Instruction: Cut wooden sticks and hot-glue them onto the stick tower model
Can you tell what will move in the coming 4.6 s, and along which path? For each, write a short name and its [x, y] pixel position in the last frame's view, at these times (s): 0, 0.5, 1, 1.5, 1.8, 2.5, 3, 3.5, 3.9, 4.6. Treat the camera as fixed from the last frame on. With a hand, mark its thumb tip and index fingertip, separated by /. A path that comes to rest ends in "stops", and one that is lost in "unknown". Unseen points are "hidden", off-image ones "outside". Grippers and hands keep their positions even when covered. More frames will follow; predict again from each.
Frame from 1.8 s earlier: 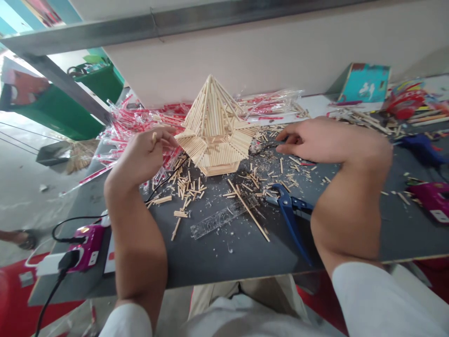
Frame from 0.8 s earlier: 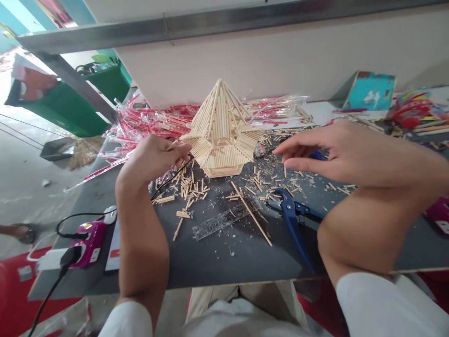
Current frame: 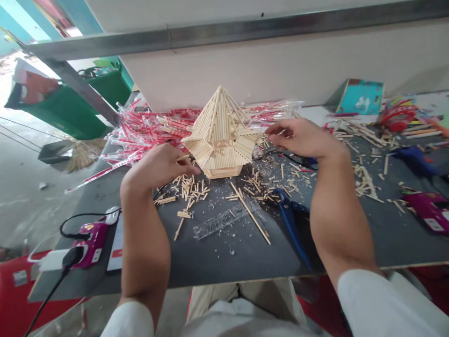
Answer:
short wooden stick: [182, 157] [186, 150] [200, 153] [218, 157] [219, 159] [216, 159] [218, 154] stops
left hand: [199, 166]/[191, 173] [198, 153]/[191, 158] unknown
right hand: [269, 139]/[266, 136] [253, 134]/[252, 124] [257, 142]/[257, 130] [239, 145]/[236, 133] [235, 146]/[231, 138] [234, 139]/[233, 142] [240, 136]/[236, 136] [240, 144]/[225, 137] [241, 147]/[225, 139] [243, 146]/[219, 137]

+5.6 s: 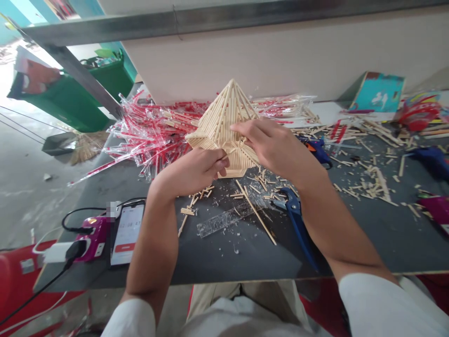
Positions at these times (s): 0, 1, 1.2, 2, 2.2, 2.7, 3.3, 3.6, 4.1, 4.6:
short wooden stick: [229, 153] [232, 150] [233, 148] [246, 135] [245, 134] [240, 129] stops
left hand: [223, 164]/[225, 174] [227, 162]/[226, 174] [229, 161]/[226, 174] [252, 145]/[252, 159] [252, 149]/[258, 157] [248, 142]/[255, 151] [247, 142]/[254, 150] [246, 141]/[255, 148] [242, 143]/[248, 147] [244, 142]/[246, 147]
right hand: [254, 142]/[231, 129] [247, 140]/[243, 122] [245, 139]/[245, 128] [252, 126]/[251, 125] [249, 127]/[251, 121] [240, 128]/[246, 117] [238, 126]/[248, 117] stops

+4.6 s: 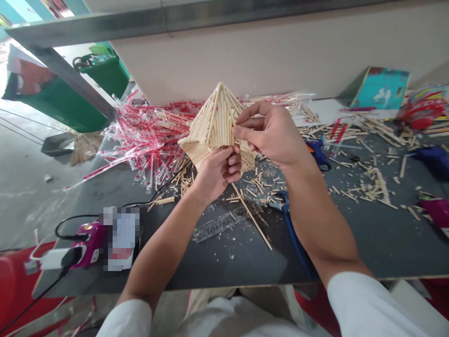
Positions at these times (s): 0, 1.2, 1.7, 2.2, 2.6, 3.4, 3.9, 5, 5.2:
wooden stick tower model: [215, 126] [219, 138] [222, 144] stops
short wooden stick: [232, 132] [267, 142] [242, 197] stops
left hand: [236, 148]/[238, 153] [241, 170]/[239, 180] [242, 203]/[241, 207] stops
right hand: [228, 132]/[240, 122] [276, 149]/[279, 145] [248, 201]/[247, 201] stops

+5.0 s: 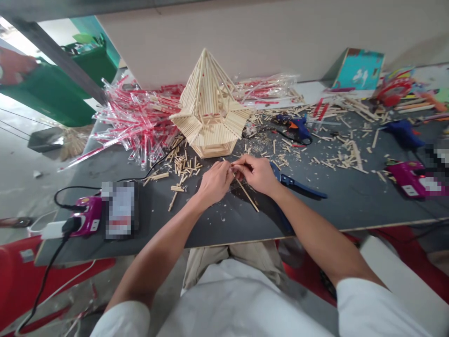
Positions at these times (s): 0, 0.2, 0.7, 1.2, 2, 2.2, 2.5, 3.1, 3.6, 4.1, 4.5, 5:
blue-handled cutter: [286, 183] [286, 183] [286, 183] [286, 183] [286, 183] [286, 183] [286, 183] [286, 183] [286, 183] [285, 189] [287, 187] [305, 184]
right hand: [234, 166]/[233, 168] [234, 166]/[234, 168] [235, 166]/[233, 166] [235, 166]/[233, 166] [235, 167]/[235, 169] [234, 167]/[233, 168] [234, 167]/[233, 168] [235, 167]/[234, 167] [262, 167]/[264, 161] [280, 207]/[302, 183] [294, 205]/[303, 183] [306, 200]/[302, 197]

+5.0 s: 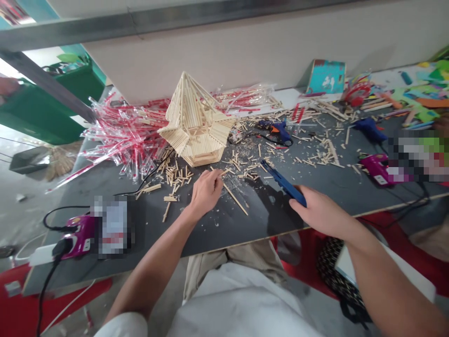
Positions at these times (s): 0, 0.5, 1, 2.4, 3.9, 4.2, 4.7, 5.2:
blue-handled cutter: [285, 183] [251, 190] [243, 187] [236, 188] [236, 188] [237, 188] [237, 188] [236, 185]
right hand: [291, 198]/[288, 195] [257, 203]/[253, 201] [247, 201]/[244, 202] [240, 201]/[235, 194] [240, 203]/[236, 197] [241, 202]/[235, 195] [238, 200]/[236, 196] [240, 196]/[244, 205]

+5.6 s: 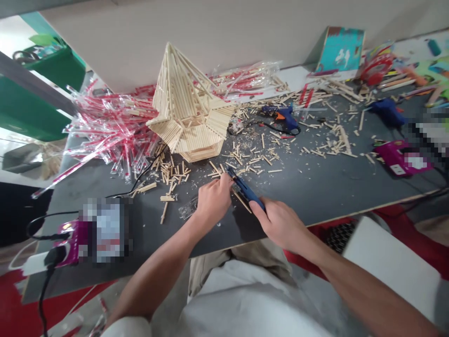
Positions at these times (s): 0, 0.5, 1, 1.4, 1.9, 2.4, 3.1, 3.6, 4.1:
blue-handled cutter: [246, 189] [267, 190] [301, 174] [302, 173] [301, 172] [301, 170] [299, 163] stops
small cut stick piece: hidden hidden hidden hidden hidden [253, 157] [232, 156] [286, 132] [282, 86]
left hand: [230, 183]/[227, 186] [226, 182]/[226, 181] [234, 167]/[236, 155] [241, 157]/[244, 147] [244, 156]/[241, 149] [255, 167]/[253, 151] [239, 164]/[231, 148] [164, 136]/[160, 117] [168, 139]/[163, 119]
right hand: [253, 202]/[258, 215] [274, 200]/[284, 214] [301, 184]/[325, 177] [302, 185]/[328, 174] [301, 186]/[327, 173] [296, 177]/[315, 163] [232, 160]/[234, 165] [290, 131]/[291, 135] [287, 76]/[292, 80]

